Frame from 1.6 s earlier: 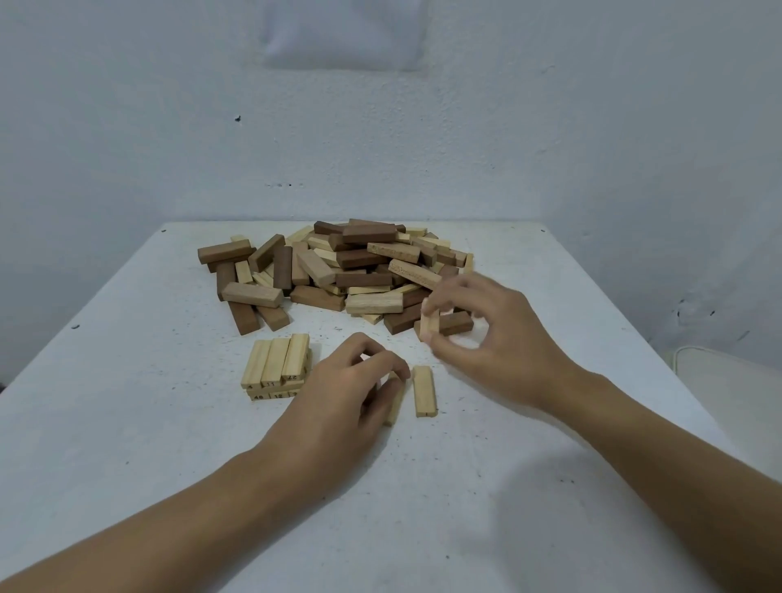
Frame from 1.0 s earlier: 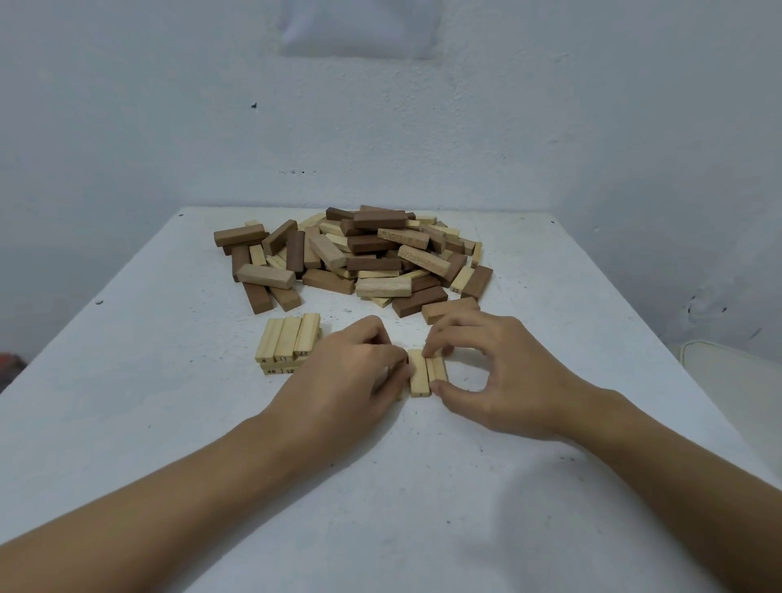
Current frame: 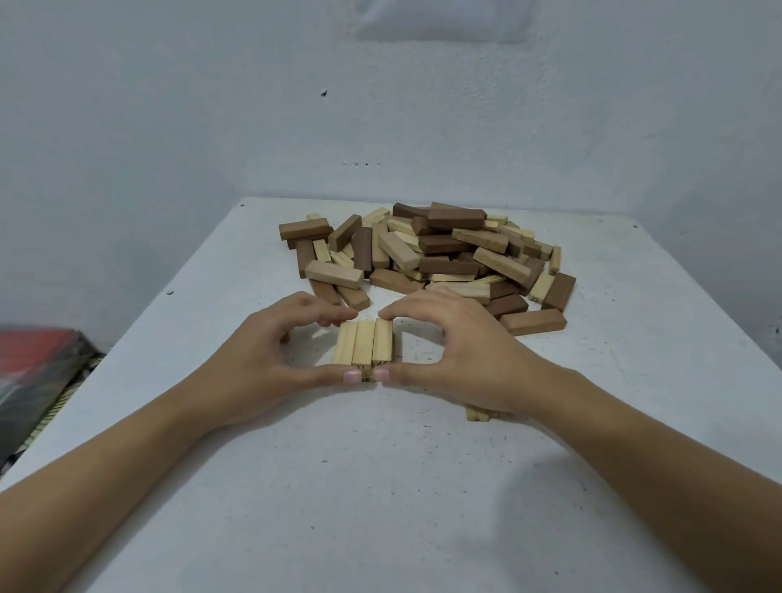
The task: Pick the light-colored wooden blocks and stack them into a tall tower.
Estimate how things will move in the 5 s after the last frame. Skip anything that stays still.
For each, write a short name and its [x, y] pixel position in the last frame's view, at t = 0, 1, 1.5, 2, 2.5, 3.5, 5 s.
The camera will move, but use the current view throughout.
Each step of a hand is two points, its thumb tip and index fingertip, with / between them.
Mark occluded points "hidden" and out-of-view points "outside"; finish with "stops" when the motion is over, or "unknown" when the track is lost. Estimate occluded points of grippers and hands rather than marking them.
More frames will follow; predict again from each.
stack of light wooden blocks: [364, 347] [367, 350] [365, 351] [365, 351] [364, 349] [313, 337] [293, 336]
left hand: [363, 375]/[362, 315] [367, 397]/[364, 309] [342, 387]/[355, 334] [341, 378]/[352, 326] [337, 371]/[359, 330] [280, 363]/[301, 322] [256, 368]/[280, 318]
right hand: [372, 372]/[376, 312] [375, 378]/[380, 295] [376, 380]/[385, 319] [381, 382]/[398, 324] [379, 364]/[395, 320] [339, 350]/[346, 305] [318, 355]/[326, 303]

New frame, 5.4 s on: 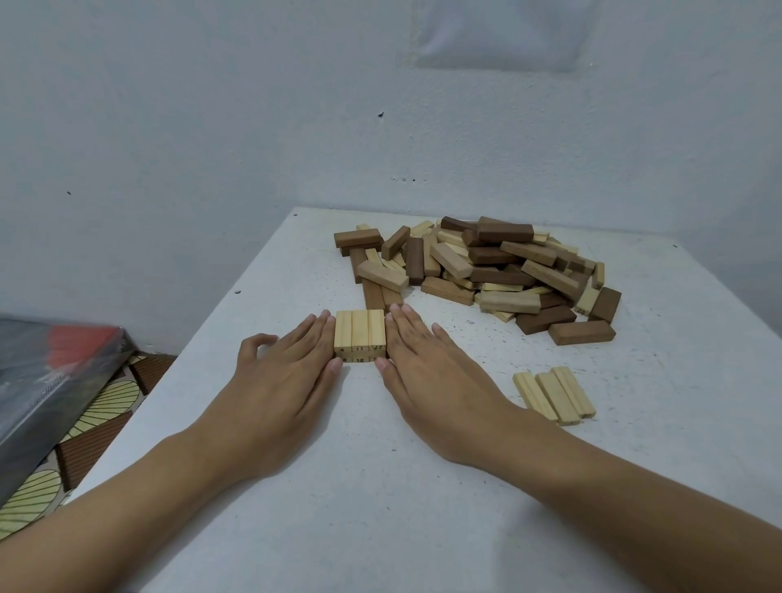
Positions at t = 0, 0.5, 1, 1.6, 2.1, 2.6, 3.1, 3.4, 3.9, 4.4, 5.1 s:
light wooden block: [534, 396] [540, 398] [546, 399] [530, 391] [533, 399] [528, 400] [526, 400] [526, 401] [479, 374] [361, 323] [362, 333]
light wooden block: [557, 397] [557, 397] [557, 397] [550, 392] [527, 384] [529, 385] [528, 384] [530, 386] [487, 356] [364, 310] [362, 320]
light wooden block: [574, 391] [574, 391] [574, 391] [567, 395] [529, 369] [529, 370] [520, 370] [528, 371] [482, 339] [364, 297] [364, 308]
left hand: [330, 361]/[340, 318] [347, 344]/[363, 298] [575, 423]/[549, 368] [543, 412]/[537, 388] [540, 415]/[530, 376] [526, 410]/[520, 393] [533, 409]/[524, 393] [530, 414]/[527, 386] [476, 388]/[475, 356] [353, 334]/[359, 310] [355, 350]/[362, 306]
right hand: [380, 352]/[386, 309] [425, 337]/[411, 296] [598, 379]/[573, 362] [581, 404]/[552, 370] [548, 402]/[546, 362] [550, 401]/[535, 369] [547, 405]/[524, 368] [539, 411]/[520, 350] [501, 380]/[486, 334] [372, 332]/[374, 304] [372, 332]/[373, 294]

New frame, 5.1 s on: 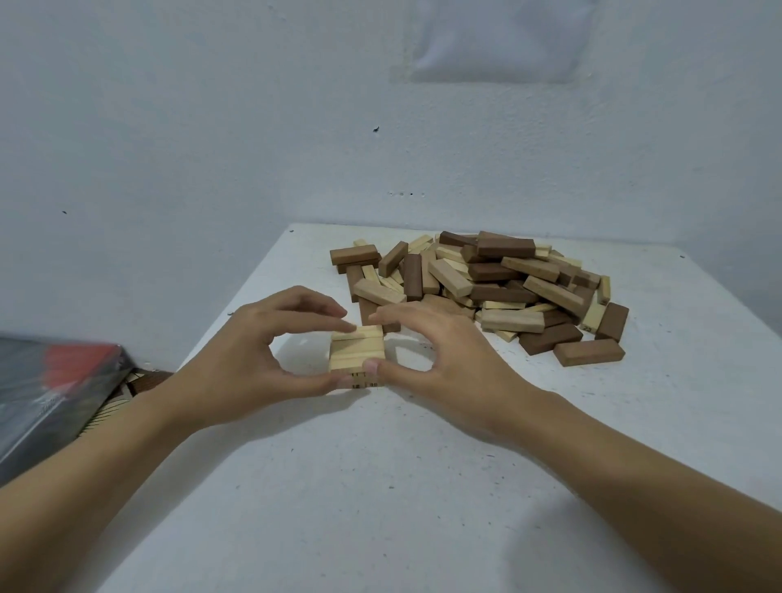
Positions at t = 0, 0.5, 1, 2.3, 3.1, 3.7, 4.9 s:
light wooden block: hidden hidden hidden hidden [370, 278] [370, 278] [388, 282]
left hand: [349, 379]/[357, 331] [350, 376]/[339, 309] [336, 366]/[348, 328] [334, 377]/[341, 328] [328, 375]/[337, 327] [320, 345]/[343, 309] [378, 270]/[380, 273]
right hand: [367, 359]/[369, 317] [371, 368]/[384, 310] [372, 365]/[377, 313] [374, 368]/[377, 318] [375, 366]/[380, 317] [402, 328]/[392, 305] [453, 247]/[451, 261]

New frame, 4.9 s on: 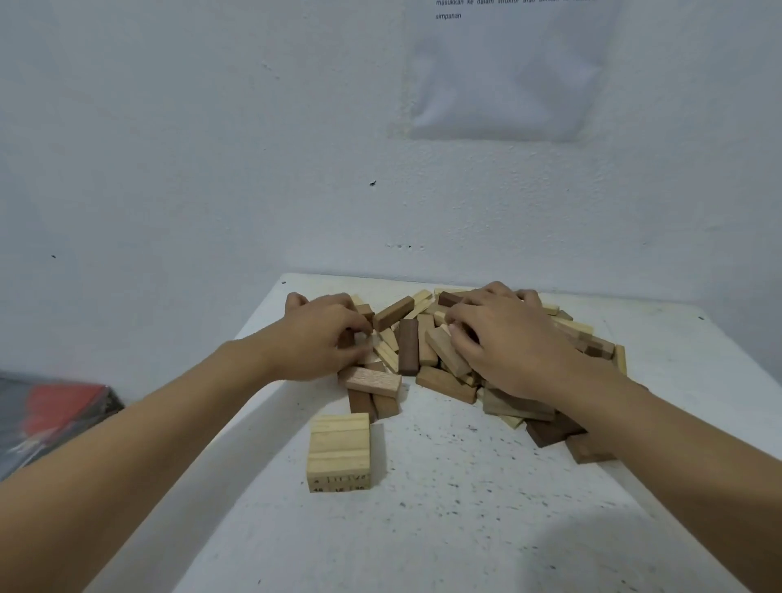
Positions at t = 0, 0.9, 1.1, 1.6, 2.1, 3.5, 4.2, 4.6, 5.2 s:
light wooden block: [382, 348] [387, 334] [441, 393] [530, 517] [526, 522] [536, 534] [536, 534] [536, 534] [533, 525]
light wooden block: hidden [446, 317] [485, 367] [562, 506] [557, 524] [555, 520] stops
light wooden block: [609, 396] [609, 396] [609, 396] [609, 396] [609, 396] [610, 397] [618, 398] [624, 426] [570, 523]
left hand: [371, 337]/[374, 337] [407, 341]/[397, 326] [468, 419]/[453, 385] [573, 567]/[530, 511] [563, 567]/[529, 508] [542, 536]/[536, 506] [546, 540]/[537, 511] [544, 539]/[536, 510] [567, 571]/[536, 513]
right hand: [453, 319]/[451, 329] [458, 334]/[445, 326] [499, 391]/[492, 383] [577, 510]/[559, 496] [569, 524]/[536, 502] [604, 407]/[595, 390] [594, 415]/[599, 393] [614, 447]/[626, 413] [571, 548]/[542, 494]

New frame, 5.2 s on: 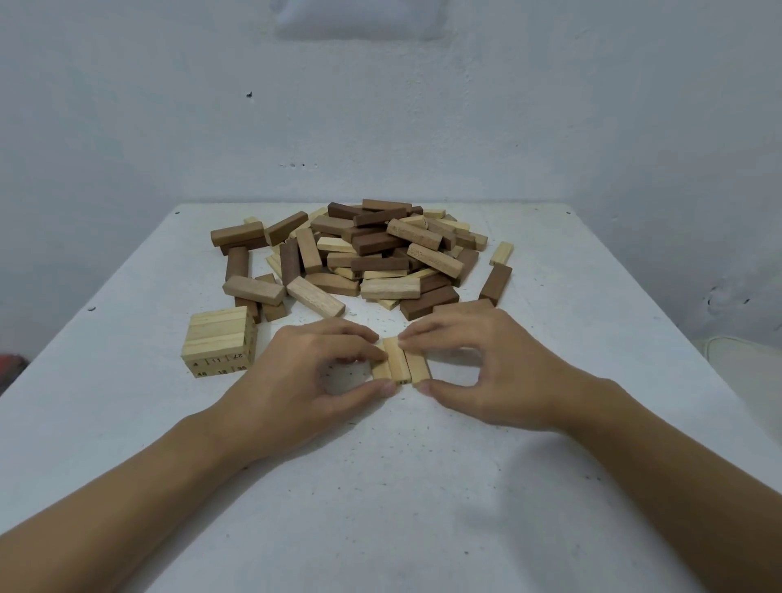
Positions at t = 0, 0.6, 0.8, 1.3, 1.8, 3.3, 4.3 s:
light wooden block: [380, 364] [376, 368] [376, 368] [374, 367] [353, 355] [181, 328] [194, 328]
light wooden block: [397, 361] [394, 367] [394, 367] [392, 366] [374, 355] [216, 325] [216, 325]
light wooden block: [418, 364] [413, 367] [413, 367] [410, 365] [393, 353] [232, 322] [236, 323]
left hand: [396, 386]/[390, 361] [399, 400]/[388, 332] [395, 405]/[384, 332] [395, 395]/[390, 348] [378, 391]/[373, 332] [180, 369]/[187, 293] [176, 358]/[205, 306]
right hand: [415, 380]/[396, 346] [411, 396]/[392, 331] [415, 394]/[402, 333] [398, 391]/[389, 344] [379, 385]/[373, 331] [222, 350]/[246, 288] [233, 348]/[246, 296]

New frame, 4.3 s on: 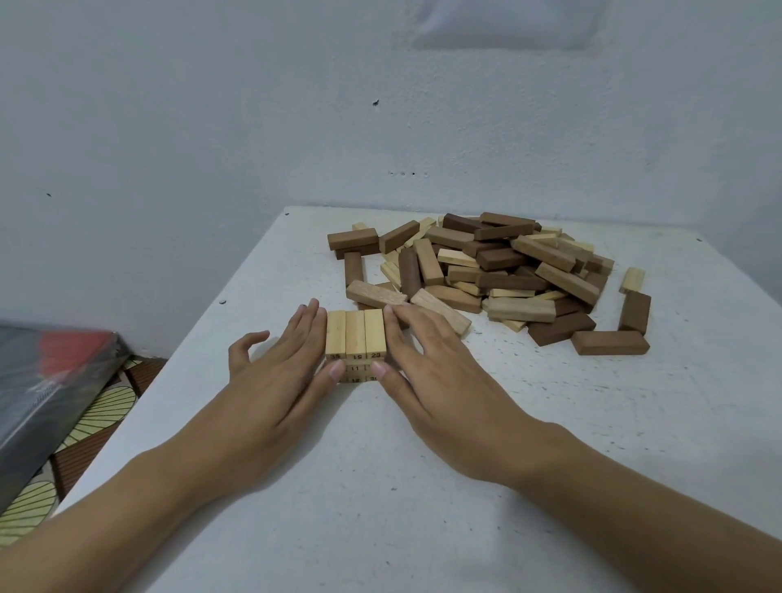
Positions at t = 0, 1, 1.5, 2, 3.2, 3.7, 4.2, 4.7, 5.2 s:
light wooden block: hidden hidden hidden hidden [398, 283] [390, 284] [403, 264] [489, 390] [489, 399]
light wooden block: hidden hidden hidden hidden hidden [428, 220] [507, 343] [527, 389] [527, 389]
left hand: [330, 364]/[339, 311] [329, 362]/[345, 315] [318, 291]/[341, 287] [389, 268]/[394, 297] [406, 277]/[397, 269] [398, 286]/[387, 280] [415, 265]/[411, 257] [502, 381]/[500, 364] [500, 383]/[498, 368]
right hand: [377, 359]/[381, 305] [368, 351]/[380, 302] [424, 283]/[410, 288] [426, 277]/[400, 273] [420, 231]/[408, 239] [429, 212]/[420, 214] [501, 330]/[489, 326] [541, 324]/[527, 329] [533, 286]/[524, 295]

